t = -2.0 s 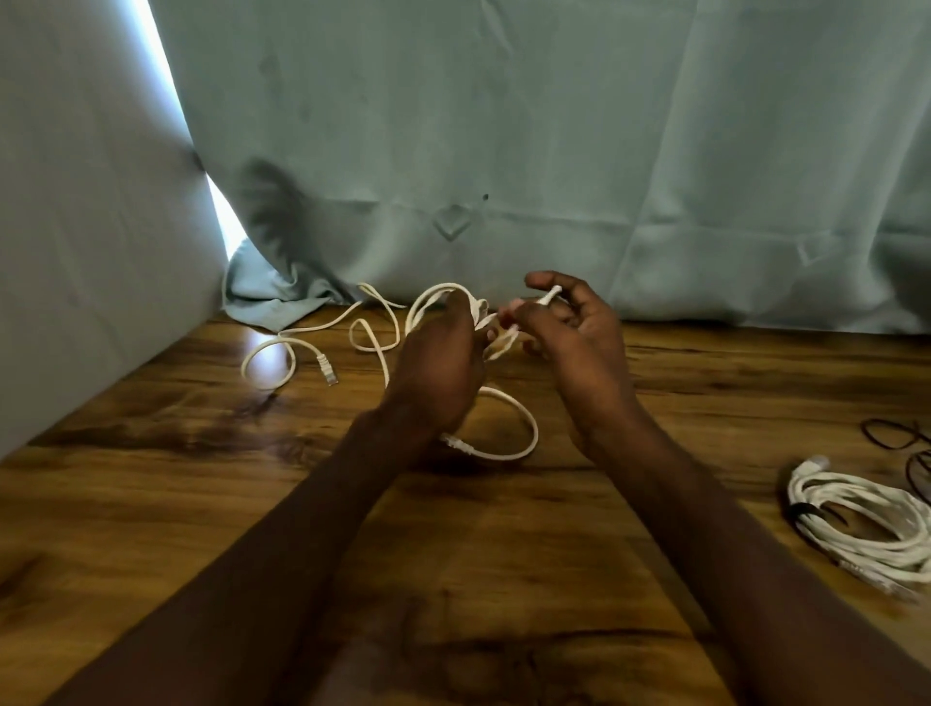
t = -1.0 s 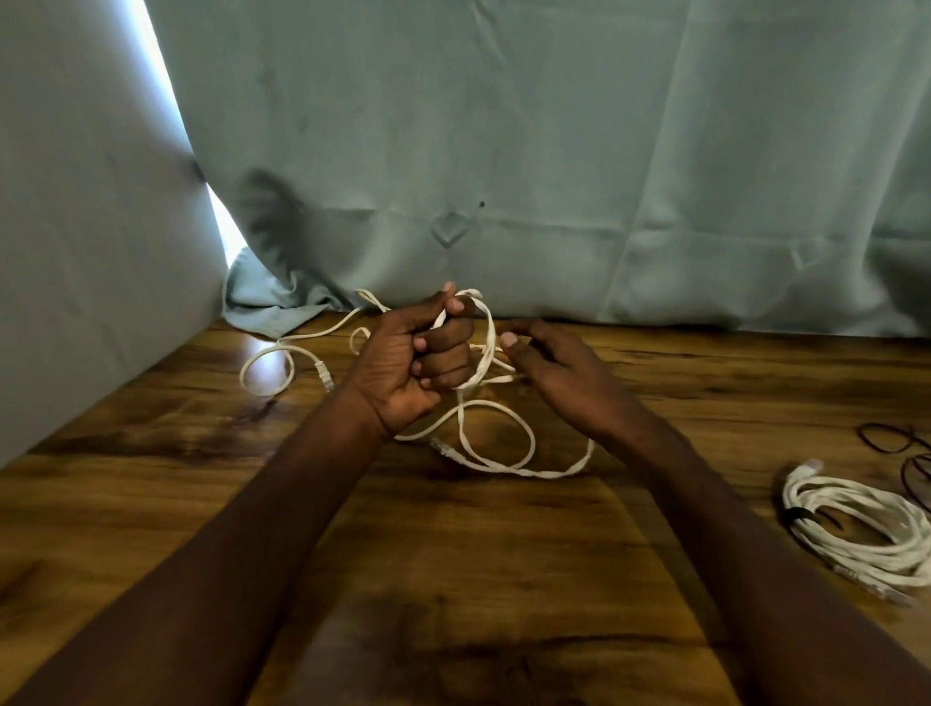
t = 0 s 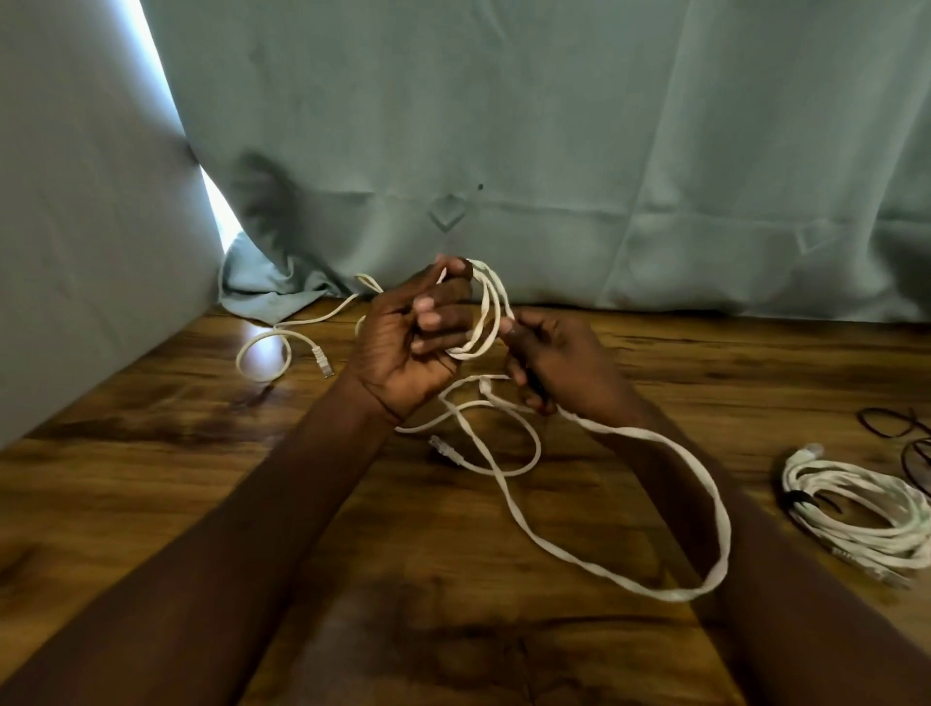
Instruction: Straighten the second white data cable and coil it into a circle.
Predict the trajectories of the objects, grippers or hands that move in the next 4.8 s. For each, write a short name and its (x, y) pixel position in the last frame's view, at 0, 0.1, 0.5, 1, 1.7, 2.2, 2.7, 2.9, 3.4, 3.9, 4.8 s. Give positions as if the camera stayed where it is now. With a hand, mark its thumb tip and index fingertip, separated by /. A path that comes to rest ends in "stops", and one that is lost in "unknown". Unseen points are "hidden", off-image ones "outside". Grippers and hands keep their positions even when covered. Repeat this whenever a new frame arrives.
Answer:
white twisted data cable: (492, 313) (487, 310) (502, 312) (508, 320) (531, 442) (511, 326) (473, 297) (382, 283) (443, 391) (475, 346) (458, 380)
left hand: (458, 273)/(474, 274) (453, 271)/(474, 269) (458, 286)/(464, 296) (466, 278)/(465, 285) (484, 294)/(482, 330) (484, 291)/(494, 331) (433, 256)/(426, 264) (349, 249)/(343, 236) (457, 283)/(462, 320) (456, 300)/(458, 345) (454, 287)/(460, 337)
right hand: (507, 320)/(495, 345) (491, 321)/(471, 343) (516, 306)/(491, 316) (506, 312)/(488, 311) (444, 396)/(450, 425) (526, 286)/(522, 291) (487, 330)/(474, 336) (434, 372)/(412, 382) (410, 402)/(401, 430) (544, 293)/(534, 273) (460, 385)/(455, 401)

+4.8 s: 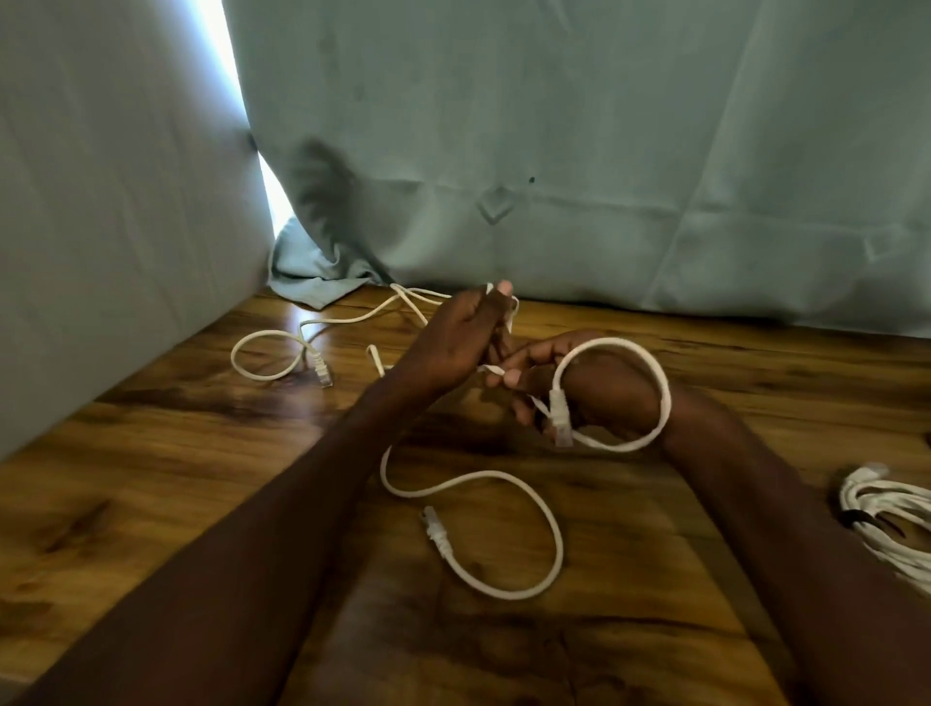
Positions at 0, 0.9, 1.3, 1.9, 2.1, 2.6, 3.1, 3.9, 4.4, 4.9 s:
white twisted data cable: (502, 373) (536, 317) (502, 298) (512, 314) (507, 343) (525, 344) (539, 357) (563, 351) (584, 353) (550, 352)
left hand: (503, 279)/(506, 330) (509, 268)/(499, 301) (465, 268)/(463, 289) (506, 269)/(519, 323) (524, 291)/(525, 354) (531, 280)/(560, 340) (550, 290)/(572, 349) (556, 308)/(572, 325) (577, 304)/(599, 320) (541, 297)/(533, 312)
right hand: (505, 378)/(498, 393) (555, 319)/(581, 290) (527, 360)/(514, 356) (484, 363)/(482, 372) (506, 340)/(500, 362) (517, 325)/(528, 316) (583, 303)/(571, 313) (597, 315)/(587, 301) (620, 307)/(604, 321) (567, 305)/(566, 310)

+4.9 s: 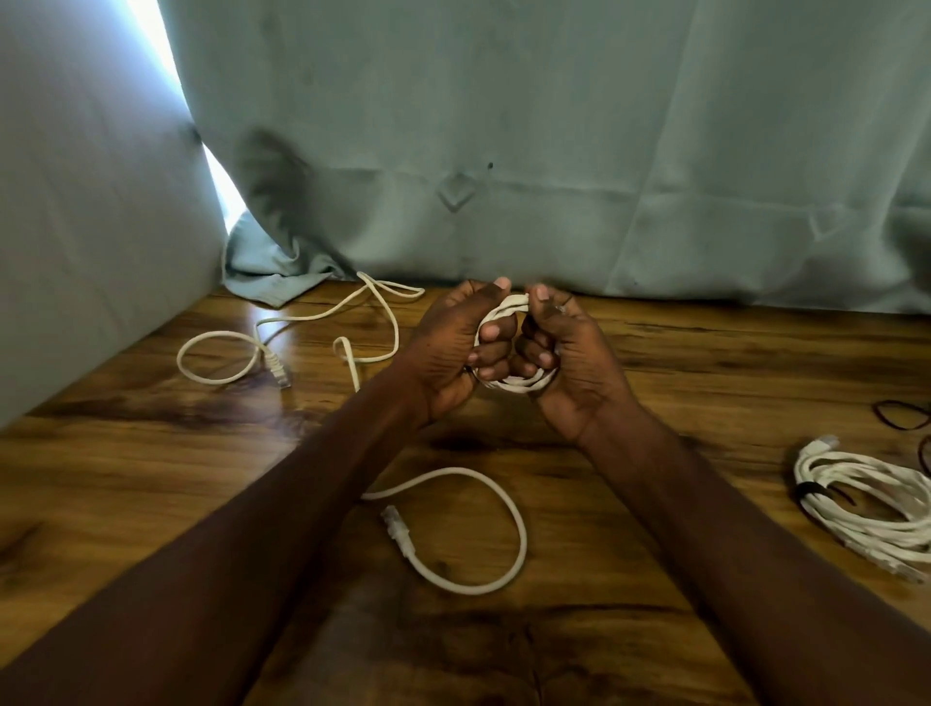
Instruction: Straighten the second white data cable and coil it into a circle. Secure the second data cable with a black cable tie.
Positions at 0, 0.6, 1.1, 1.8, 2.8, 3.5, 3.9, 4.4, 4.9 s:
white twisted data cable: (514, 342) (541, 346) (578, 370) (810, 400) (568, 282) (535, 291) (547, 291) (523, 301) (473, 303)
black cable tie: (902, 415) (902, 415) (902, 415) (902, 415) (640, 206) (525, 335) (535, 328) (512, 289) (473, 326)
left hand: (502, 286)/(494, 302) (541, 300)/(546, 321) (572, 319)/(568, 315) (801, 347)/(794, 345) (535, 246)/(531, 247) (522, 259)/(522, 276) (538, 259)/(535, 280) (506, 260)/(507, 267) (451, 251)/(462, 264)
right hand: (529, 293)/(527, 298) (565, 303)/(568, 313) (589, 305)/(579, 315) outside (688, 230)/(685, 226) (527, 321)/(514, 311) (540, 313)/(533, 303) (529, 317)/(513, 320) (508, 343)/(499, 341)

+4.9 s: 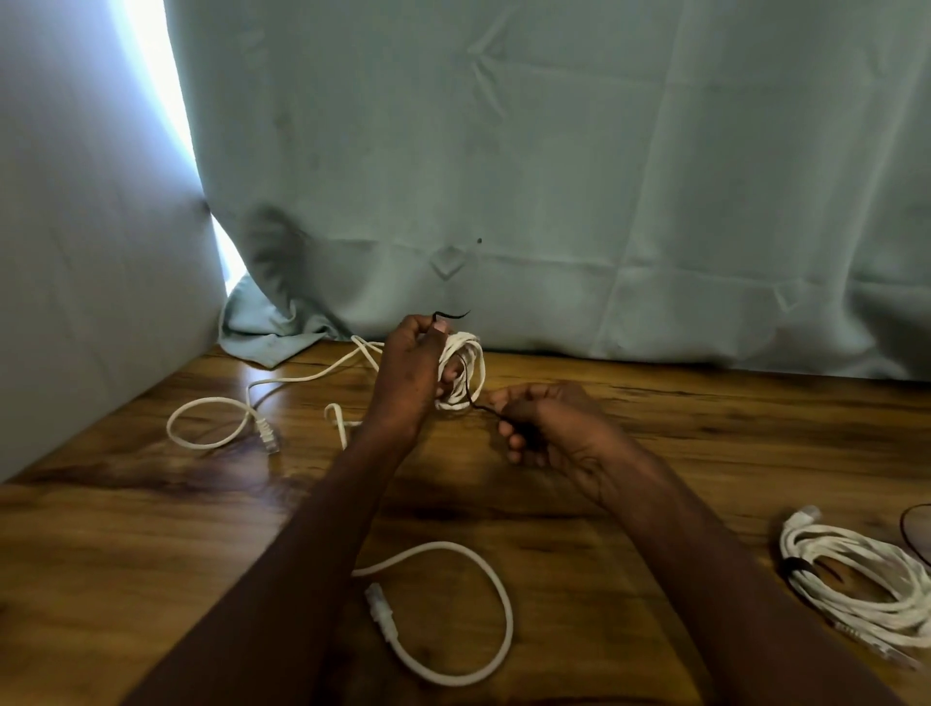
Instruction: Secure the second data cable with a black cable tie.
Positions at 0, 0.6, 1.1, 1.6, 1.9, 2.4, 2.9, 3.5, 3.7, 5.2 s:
white twisted data cable: (463, 370) (466, 386) (480, 400) (475, 408) (479, 401) (460, 403) (482, 413) (497, 439) (496, 417) (449, 392)
black cable tie: (463, 390) (480, 374) (494, 392) (483, 398) (503, 389) (448, 375) (471, 385) (500, 377) (512, 389) (489, 381)
left hand: (442, 321)/(452, 333) (449, 325)/(463, 346) (467, 338)/(483, 360) (463, 342)/(480, 364) (458, 347)/(478, 360) (441, 351)/(444, 354) (469, 358)/(474, 361) (491, 376)/(510, 371) (488, 356)/(496, 368) (414, 378)/(414, 379)
right hand: (496, 410)/(487, 408) (530, 378)/(532, 367) (514, 365)/(509, 354) (498, 392)/(490, 383) (559, 368)/(562, 362) (556, 387)/(553, 388) (493, 392)/(478, 356) (493, 392)/(477, 364) (525, 358)/(528, 355) (548, 373)/(572, 384)

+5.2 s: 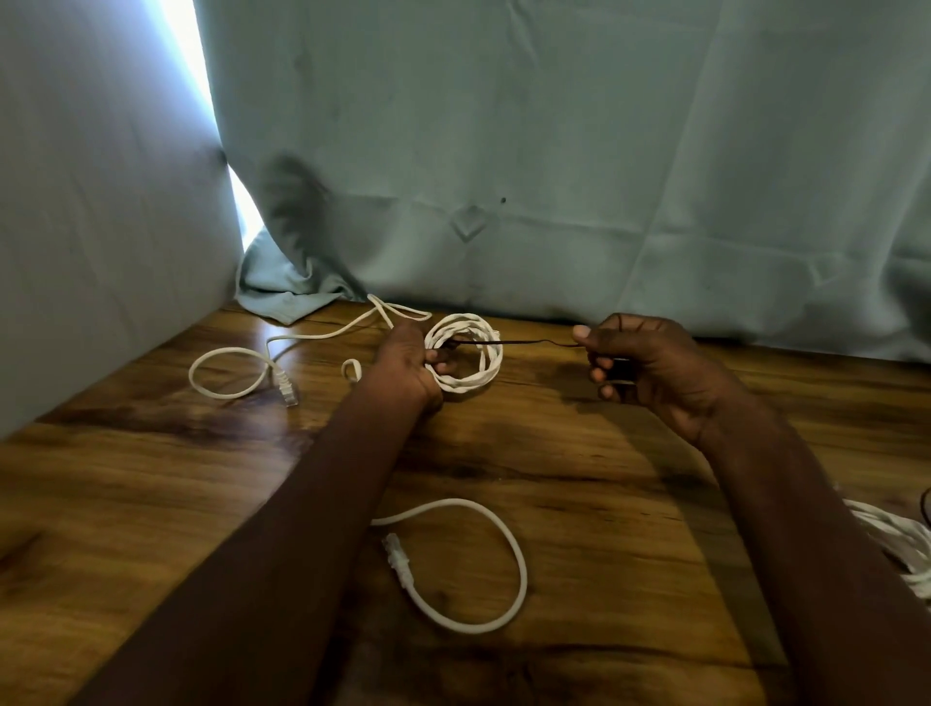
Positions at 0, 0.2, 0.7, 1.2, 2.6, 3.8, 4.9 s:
white twisted data cable: (467, 354) (487, 364) (495, 383) (506, 369) (543, 352) (529, 372) (524, 368)
black cable tie: (509, 342) (502, 345) (527, 354) (509, 350) (540, 287) (530, 294) hidden
left hand: (432, 339)/(432, 338) (458, 328)/(462, 328) (486, 345)/(478, 350) (486, 330)/(496, 343) (525, 315)/(530, 308) (505, 287)/(513, 310) (510, 287)/(525, 332)
right hand: (572, 335)/(596, 347) (562, 339)/(577, 340) (588, 316)/(596, 322) (499, 354)/(522, 357) (543, 332)/(556, 331) (536, 349)/(548, 343) (538, 356)/(551, 348)

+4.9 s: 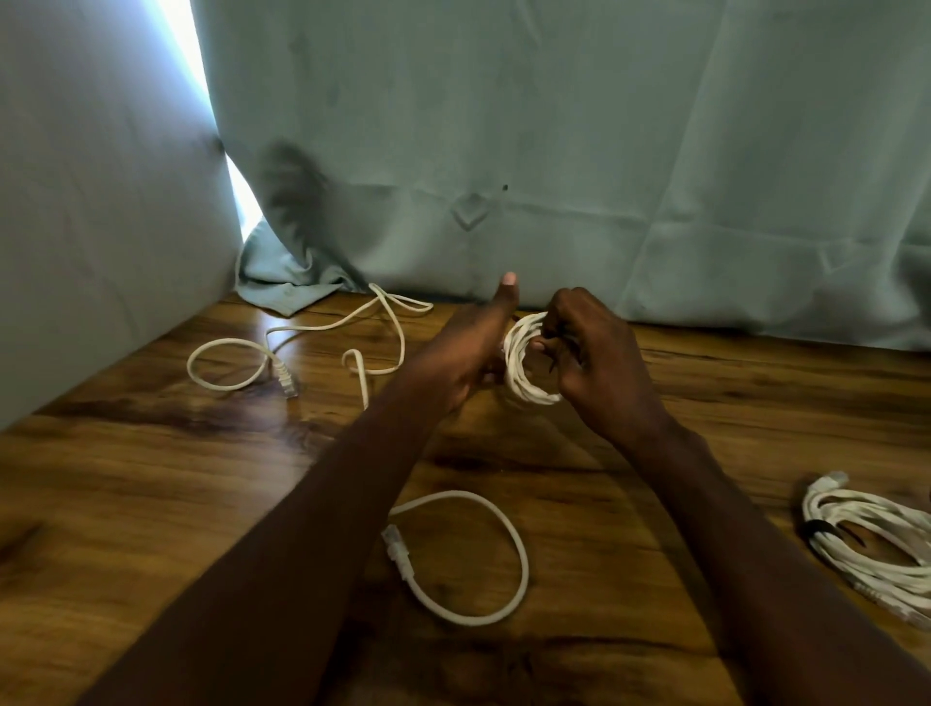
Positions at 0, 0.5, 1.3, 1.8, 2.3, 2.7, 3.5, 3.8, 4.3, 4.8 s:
white twisted data cable: (525, 358) (545, 345) (563, 359) (548, 358) (530, 345) (522, 347) (522, 363) (529, 369) (563, 398) (556, 396)
black cable tie: hidden hidden hidden hidden (520, 307) (475, 289) (540, 348) (556, 359) (584, 355) (582, 331)
left hand: (511, 276)/(527, 321) (538, 278)/(532, 318) (565, 330)/(589, 340) (570, 307)/(582, 328) (533, 302)/(531, 309) (490, 299)/(488, 300) (468, 285)/(470, 290) (483, 291)/(490, 300) (575, 312)/(581, 319) (570, 312)/(580, 306)
right hand: (540, 346)/(553, 337) (564, 324)/(569, 322) (585, 301)/(595, 308) (557, 300)/(571, 306) (531, 308)/(546, 313) (527, 324)/(544, 325) (571, 344)/(585, 344) (612, 342)/(621, 344) (604, 302)/(591, 302) (593, 306)/(592, 307)

